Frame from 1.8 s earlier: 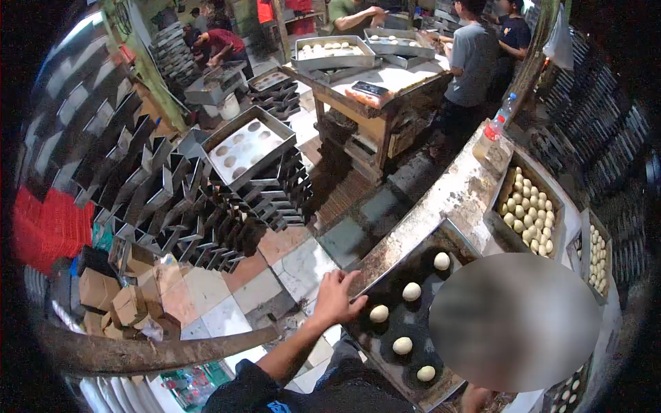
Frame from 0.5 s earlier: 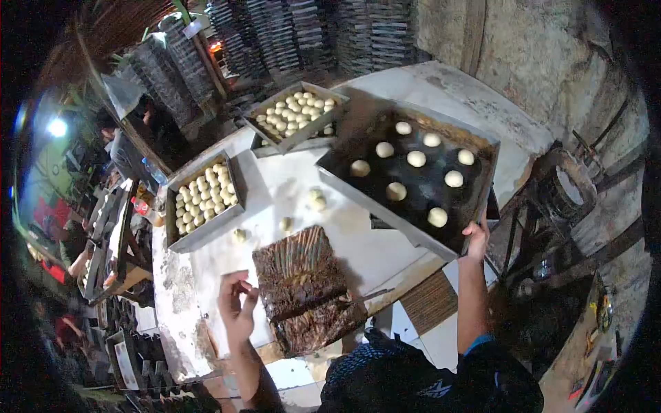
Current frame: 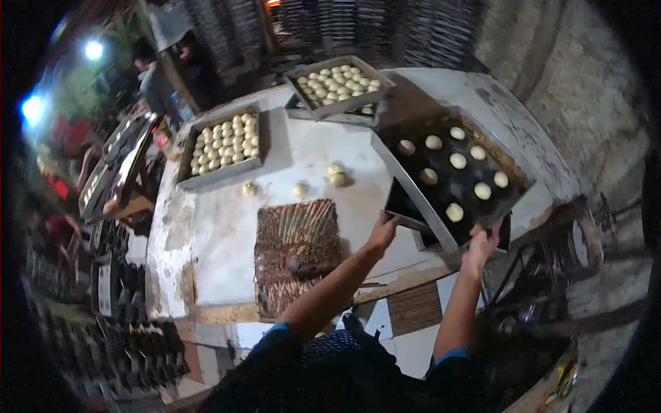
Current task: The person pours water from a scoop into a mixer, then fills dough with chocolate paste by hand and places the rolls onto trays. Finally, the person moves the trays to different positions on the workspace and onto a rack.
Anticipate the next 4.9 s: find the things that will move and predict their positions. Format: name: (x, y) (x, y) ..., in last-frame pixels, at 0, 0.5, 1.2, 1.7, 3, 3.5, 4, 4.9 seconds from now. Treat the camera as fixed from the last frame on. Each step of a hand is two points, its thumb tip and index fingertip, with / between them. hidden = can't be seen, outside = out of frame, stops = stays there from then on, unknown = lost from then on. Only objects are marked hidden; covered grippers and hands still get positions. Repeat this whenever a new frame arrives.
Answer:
dark metal tray with nine buns: (454, 176) (452, 169) hidden hidden hidden (421, 188) stops
metal baking tray with round marks: (104, 287) (104, 287) (104, 287) (101, 289) (194, 170) (468, 165) stops
pale dough ball: (301, 190) (301, 190) (301, 190) (301, 190) (301, 190) (301, 190) (301, 190) (266, 260)
left hand: (399, 215)/(393, 209) (253, 287)/(252, 278) (202, 386)/(204, 387) outside (237, 387)/(239, 387) (233, 377)/(228, 378) (196, 343)/(192, 343) (259, 316)/(258, 309)
right hand: (478, 223)/(493, 214) (458, 233)/(480, 230) (114, 327)/(111, 324) (110, 311)/(117, 313) (229, 356)/(242, 367) (442, 223)/(479, 231) (401, 205)/(422, 206) (266, 256)/(256, 249)

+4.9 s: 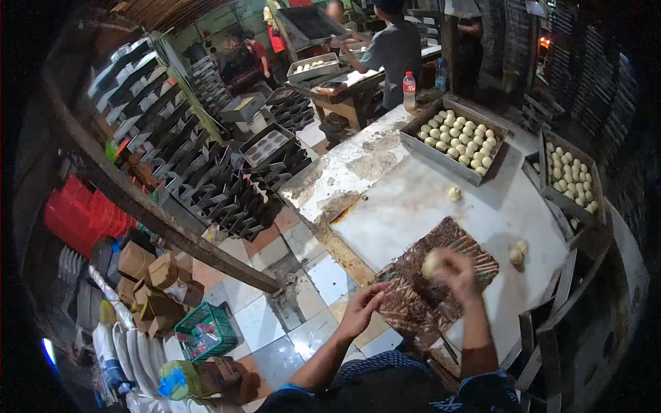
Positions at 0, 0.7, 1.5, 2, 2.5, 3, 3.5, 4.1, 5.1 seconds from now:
pale dough ball: (434, 265) (297, 363) (357, 340) (339, 349) (375, 335) (410, 314) (384, 331) (280, 398) hidden
thin metal spreading knife: (448, 346) (448, 346) (448, 346) (450, 335) (433, 337) (448, 332) (457, 345) stops
left hand: (380, 294)/(383, 287) (297, 364)/(311, 359) (350, 337)/(362, 326) (331, 347)/(344, 338) (368, 332)/(379, 330) (401, 309)/(411, 307) (379, 355)/(373, 316) (291, 411)/(279, 389) outside
right hand: (438, 264)/(436, 251) (310, 357)/(313, 346) (453, 346)/(457, 329) (455, 344)/(455, 344) (436, 346)/(433, 345) (449, 343)/(458, 329) (394, 347)/(401, 340) (278, 412)/(279, 406) outside

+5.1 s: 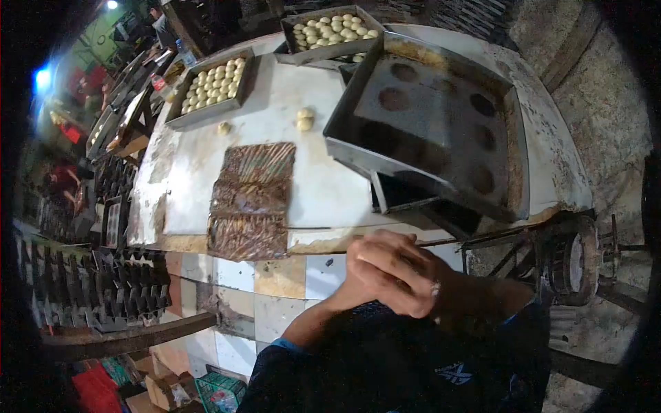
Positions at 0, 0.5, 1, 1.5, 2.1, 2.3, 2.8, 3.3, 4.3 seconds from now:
pale dough ball: (305, 124) (305, 124) (301, 122) (315, 192) (254, 300) (222, 328) (225, 306) (214, 263) (248, 235)
thin metal spreading knife: (308, 227) (308, 227) (308, 227) (308, 227) (308, 227) (308, 227) (291, 230) (268, 218) (271, 224)
left hand: (393, 248)/(390, 248) (314, 203)/(307, 192) (306, 124)/(300, 123) (322, 205)/(284, 158) (250, 300)/(256, 278) (214, 328)/(226, 314) (204, 308)/(222, 291) (198, 265)/(210, 251) (230, 236)/(241, 229)
right hand: (382, 274)/(363, 255) (385, 144)/(373, 121) (295, 219)/(292, 206) (320, 192)/(318, 174) (244, 286)/(240, 277) (209, 311)/(208, 299) (299, 235)/(294, 224) (289, 229)/(281, 217) (280, 232)/(266, 221)

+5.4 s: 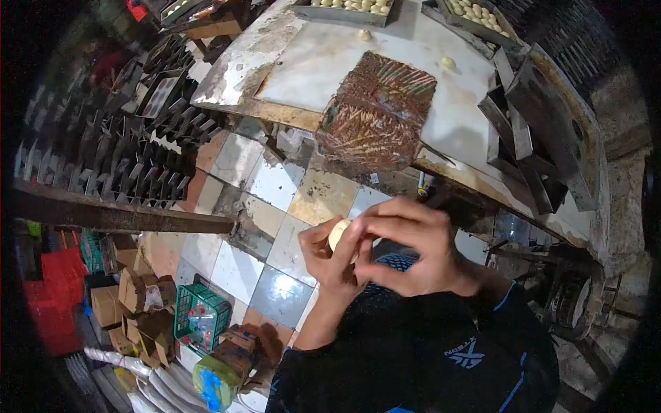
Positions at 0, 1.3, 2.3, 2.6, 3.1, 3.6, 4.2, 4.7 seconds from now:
pale dough ball: (342, 235) (554, 179) (556, 131) stops
pale dough ball: (447, 63) (447, 63) (460, 56) (519, 116) (527, 162) (377, 208) (333, 150) (328, 167)
thin metal spreading knife: (437, 154) (437, 154) (437, 154) (437, 154) (437, 154) (437, 154) (404, 127) (384, 121)
left hand: (374, 240)/(354, 218) (568, 189)/(569, 175) (463, 61)/(454, 52) (515, 132)/(507, 95) (523, 171)/(497, 131) (366, 207)/(380, 199) (323, 152)/(326, 141) (318, 168)/(323, 158)
right hand: (368, 249)/(367, 221) (583, 171)/(580, 155) (511, 129)/(506, 116) (519, 123)/(510, 114) (524, 153)/(512, 142) (385, 177)/(373, 180) (419, 137)/(412, 127) (401, 128)/(393, 116)

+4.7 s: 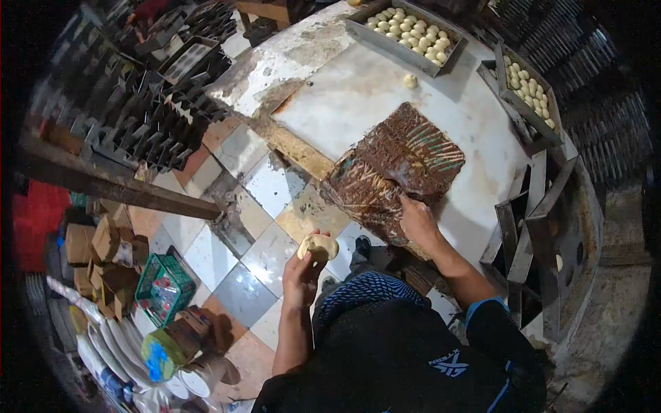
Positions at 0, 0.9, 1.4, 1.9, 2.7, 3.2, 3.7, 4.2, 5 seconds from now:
pale dough ball: (318, 248) (362, 210) (388, 201) (317, 300) (404, 369) (547, 328) (583, 284) (571, 242) (571, 242)
thin metal spreading knife: (396, 190) (391, 216) (419, 224) (431, 245) stops
left hand: (307, 249)/(317, 230) (346, 210)/(354, 202) (365, 197)/(377, 190) (322, 309)/(315, 251) (384, 379)/(404, 357) (557, 333)/(557, 321) (558, 318)/(568, 306) (461, 174)/(459, 165) (399, 33)/(400, 37)
right hand: (409, 210)/(406, 193) (411, 211)/(405, 211) (424, 236)/(432, 217) (342, 302)/(348, 291) (407, 371)/(420, 353) (541, 335)/(548, 325) (591, 280)/(589, 274) (600, 253)/(609, 242) (566, 344)/(567, 348)

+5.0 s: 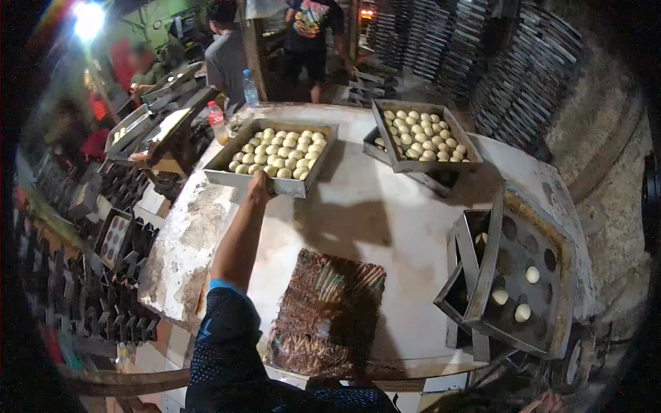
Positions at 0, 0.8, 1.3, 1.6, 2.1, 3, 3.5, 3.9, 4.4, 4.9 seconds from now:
metal tray full of dough balls: (275, 154) (192, 289) (201, 291) stops
pale dough ball: hidden hidden hidden (184, 314) (360, 365) outside outside (291, 409) (288, 403) (288, 398)
thin metal spreading knife: (385, 367) (385, 367) (385, 367) (385, 367) (385, 367) (385, 367) (374, 352) (358, 346) (344, 338) (329, 332)
left hand: (266, 169)/(271, 170) (171, 329)/(179, 330) (187, 316)/(178, 312) (203, 304)/(195, 306) (367, 378)/(334, 350) outside outside outside/(283, 394) (279, 408)/(281, 391) (281, 401)/(279, 386)
right hand: (550, 394)/(557, 389) (540, 379)/(542, 369) (419, 381)/(421, 368) (416, 372)/(419, 363) (363, 368)/(360, 350) outside (382, 365)/(376, 352) (373, 359)/(363, 348) (363, 357)/(360, 348) (350, 350)/(343, 340)

